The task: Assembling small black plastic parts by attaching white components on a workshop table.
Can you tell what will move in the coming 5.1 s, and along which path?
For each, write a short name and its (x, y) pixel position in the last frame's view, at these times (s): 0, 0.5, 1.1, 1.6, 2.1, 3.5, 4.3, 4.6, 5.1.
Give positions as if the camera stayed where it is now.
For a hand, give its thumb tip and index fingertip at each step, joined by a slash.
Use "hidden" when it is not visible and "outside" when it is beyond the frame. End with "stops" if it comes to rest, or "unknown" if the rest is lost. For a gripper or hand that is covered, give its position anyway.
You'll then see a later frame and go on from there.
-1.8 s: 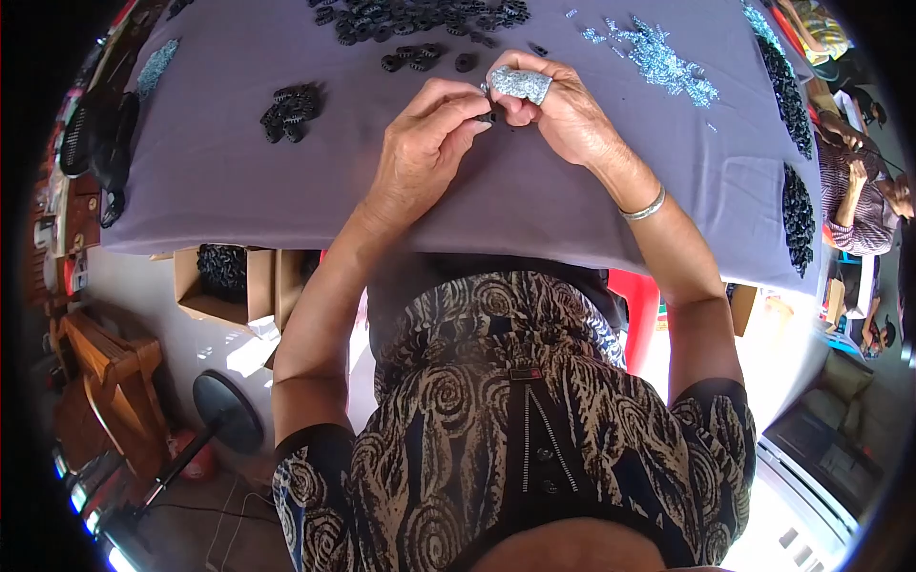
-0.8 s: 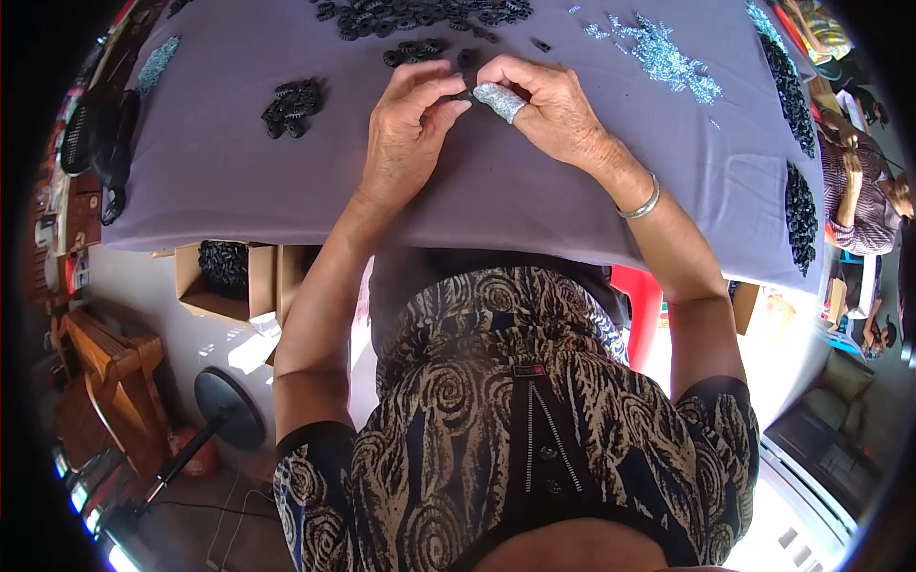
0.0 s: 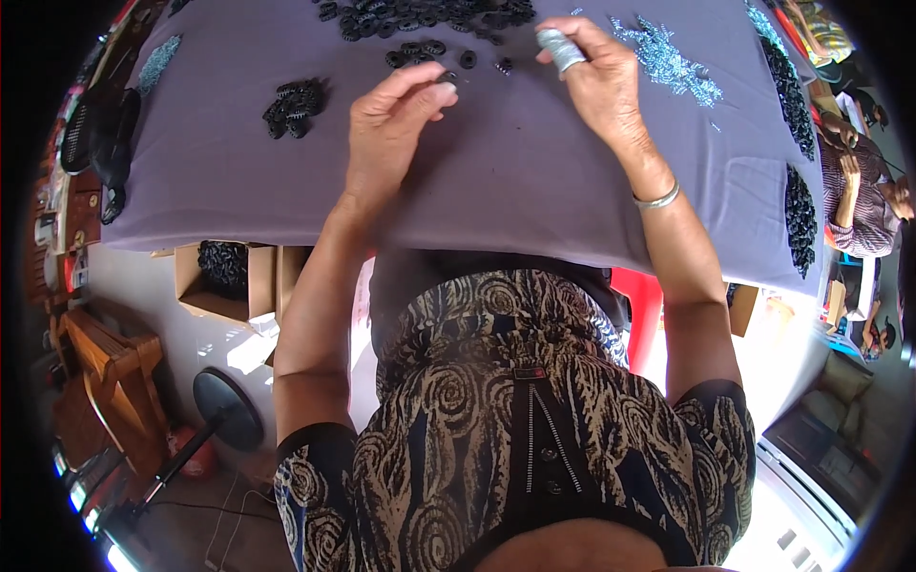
black plastic ring part: (448, 80) (445, 80) (456, 89) (463, 91) (463, 92) (490, 110) (490, 117) stops
small black plastic insert: (504, 66) (504, 66) (507, 71) (510, 75) (508, 78) (498, 102) hidden hidden hidden
left hand: (443, 90)/(446, 72) (443, 90)/(446, 70) (455, 98)/(459, 78) (460, 100)/(464, 83) (461, 101)/(466, 85) (491, 124)/(498, 105) (490, 128)/(500, 109) stops
right hand: (547, 39)/(539, 27) (550, 60)/(525, 37) (531, 68)/(523, 56) (518, 71)/(511, 67) (519, 74)/(500, 71) (508, 106)/(495, 96) (506, 115)/(494, 101) (513, 116)/(485, 93) (513, 119)/(473, 85)

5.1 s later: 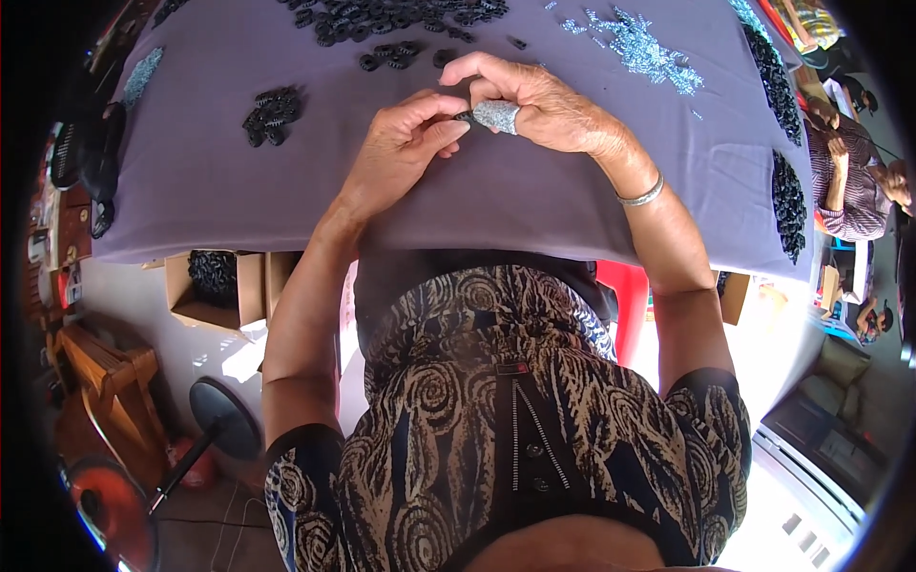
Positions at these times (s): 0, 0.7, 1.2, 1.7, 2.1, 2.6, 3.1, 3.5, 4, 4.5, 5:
black plastic ring part: (464, 117) (462, 112) (417, 103) (410, 104) (425, 105) hidden hidden hidden hidden hidden hidden
left hand: (464, 128)/(473, 112) (461, 119)/(471, 107) (409, 110)/(415, 92) (403, 113)/(411, 98) (406, 108)/(418, 93) (426, 117)/(438, 109) (422, 118)/(435, 103) (353, 91)/(350, 69) (308, 107)/(303, 92) (319, 98)/(317, 87) (350, 99)/(345, 85)
right hand: (487, 115)/(445, 84) (484, 112)/(442, 78) (462, 69)/(460, 97) (456, 67)/(449, 125) (444, 76)/(436, 143) (448, 103)/(472, 141) (443, 106)/(467, 147) (422, 139)/(432, 165) (434, 111)/(447, 113) (440, 99)/(454, 97) (448, 114)/(472, 121)

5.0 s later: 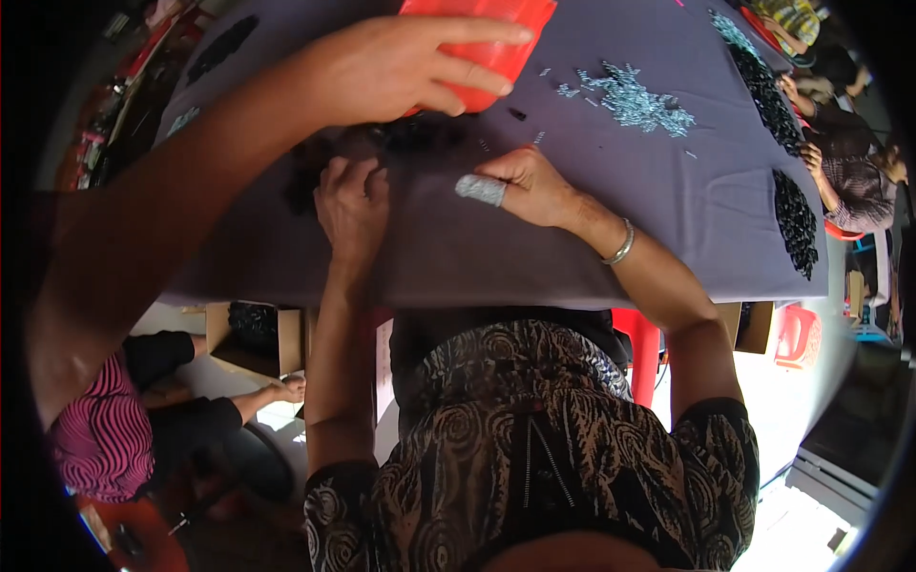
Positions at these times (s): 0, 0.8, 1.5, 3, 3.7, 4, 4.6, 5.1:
pile of black plastic parts: (422, 132) (422, 132) (422, 132) (425, 63) (421, 46) (431, 45) (417, 67) (417, 67)
left hand: (380, 174)/(375, 162) (381, 175)/(378, 155) (377, 184)/(376, 156) (433, 124)/(381, 85) (431, 51)/(394, 34) (427, 66)/(397, 39) (304, 144)/(294, 142) (345, 133)/(330, 128)
right hand: (464, 188)/(486, 192) (523, 146)/(548, 141) (522, 151)/(540, 139) (454, 117)/(467, 108) (460, 49)/(468, 45) (475, 53)/(467, 50) (523, 130)/(517, 120) (523, 177)/(527, 169)

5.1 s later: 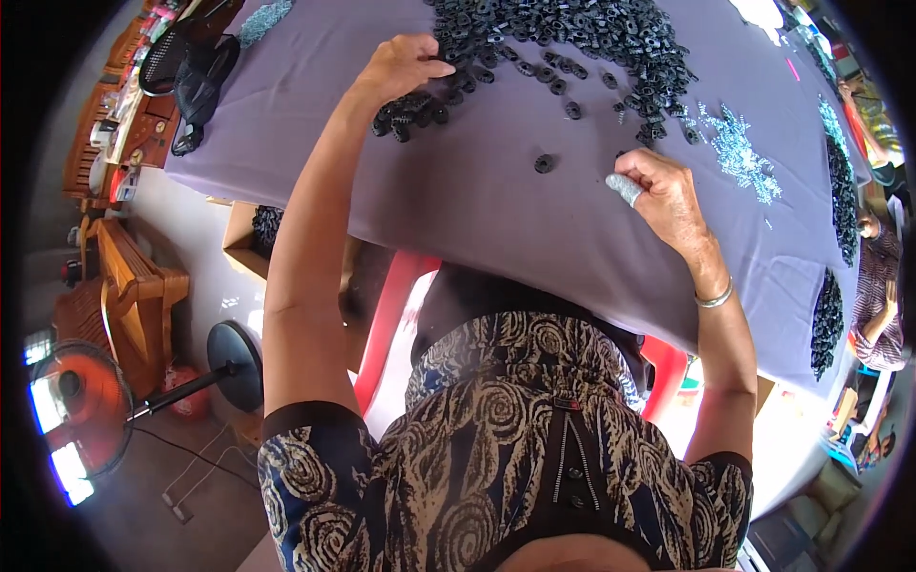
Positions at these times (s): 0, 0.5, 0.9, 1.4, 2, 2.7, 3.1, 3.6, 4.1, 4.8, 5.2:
black plastic ring part: (544, 163) (544, 163) (544, 163) (544, 163) (544, 163) (544, 163) (560, 116) hidden hidden hidden hidden
black plastic ring part: (623, 157) (618, 144) (618, 144) (619, 144) (620, 144) (620, 144) (620, 144) (626, 146) (607, 146) (594, 145) (585, 144)
left hand: (447, 70)/(432, 59) (449, 56)/(437, 50) (456, 95)/(449, 78) (488, 63)/(470, 53) (514, 82)/(500, 74) (539, 170)/(530, 135) (553, 127)/(545, 113) (556, 112)/(556, 90) (585, 158)/(590, 121) (590, 164)/(595, 133) (576, 157)/(583, 136)
right hand: (618, 181)/(626, 175) (619, 163)/(624, 157) (620, 162)/(623, 156) (616, 161)/(621, 153) (648, 149)/(663, 140) (598, 56)/(605, 46) (647, 111)/(634, 99) (624, 152)/(631, 140) (611, 156)/(619, 132) (597, 158)/(607, 126) (580, 162)/(588, 134)

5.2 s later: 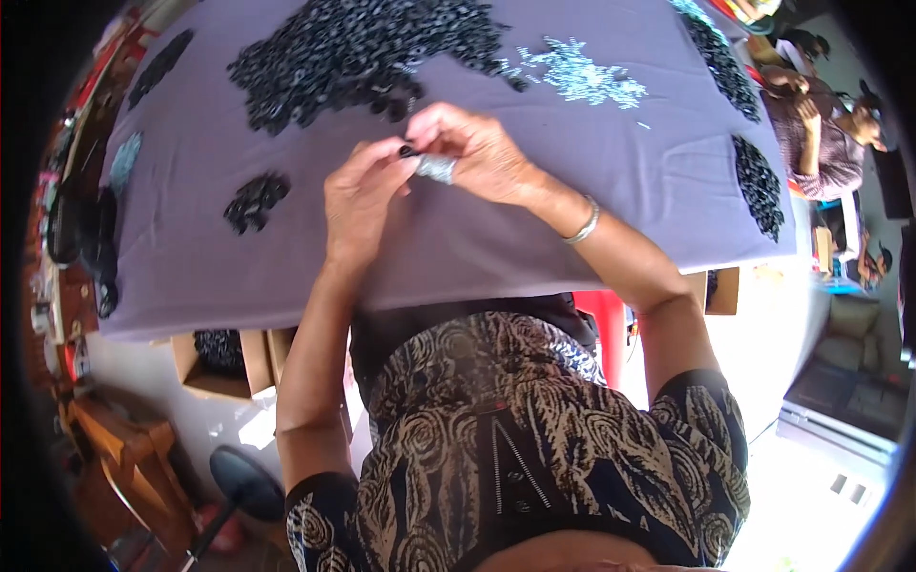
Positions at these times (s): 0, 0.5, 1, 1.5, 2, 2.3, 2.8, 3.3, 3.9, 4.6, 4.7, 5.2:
black plastic ring part: (408, 152) (386, 153) (387, 148) (395, 153) (398, 152) (399, 151) (397, 153) (400, 152) (401, 152) (405, 157) (408, 158) (403, 152)
left hand: (411, 166)/(408, 143) (381, 157)/(385, 143) (388, 155)/(392, 138) (397, 160)/(400, 143) (401, 162)/(404, 143) (405, 159)/(406, 142) (405, 160)/(406, 143) (406, 160)/(407, 143) (409, 160)/(408, 143) (412, 162)/(412, 146) (413, 163)/(414, 147) (403, 159)/(409, 141)
right hand: (416, 169)/(410, 139) (415, 171)/(415, 159) (458, 128)/(456, 110) (502, 98)/(497, 79) (522, 62)/(506, 47) (520, 76)/(516, 67) (509, 91)/(500, 82) (469, 123)/(458, 113) (503, 94)/(494, 79) (521, 86)/(504, 70) (522, 85)/(505, 70) (540, 108)/(517, 96)

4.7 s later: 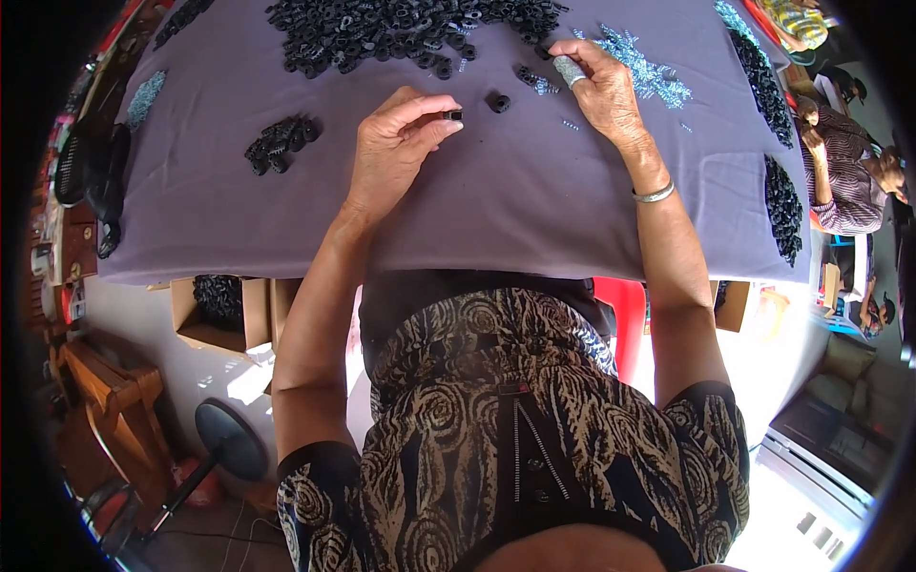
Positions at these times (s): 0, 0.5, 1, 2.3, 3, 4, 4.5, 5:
black plastic ring part: (454, 116) (446, 111) (456, 117) (468, 123) (467, 125) (446, 108) (447, 110) (440, 100)
left hand: (456, 123)/(459, 107) (445, 118)/(452, 102) (456, 127)/(460, 113) (466, 134)/(471, 116) (471, 139)/(473, 119) (445, 117)/(446, 102) (447, 119)/(449, 102) (441, 107)/(446, 93)
right hand: (571, 66)/(556, 48) (585, 91)/(564, 76) (566, 88)/(559, 81) (494, 118)/(487, 110) (484, 123)/(482, 117) (559, 73)/(541, 63) (570, 130)/(578, 127) (538, 108)/(541, 104)

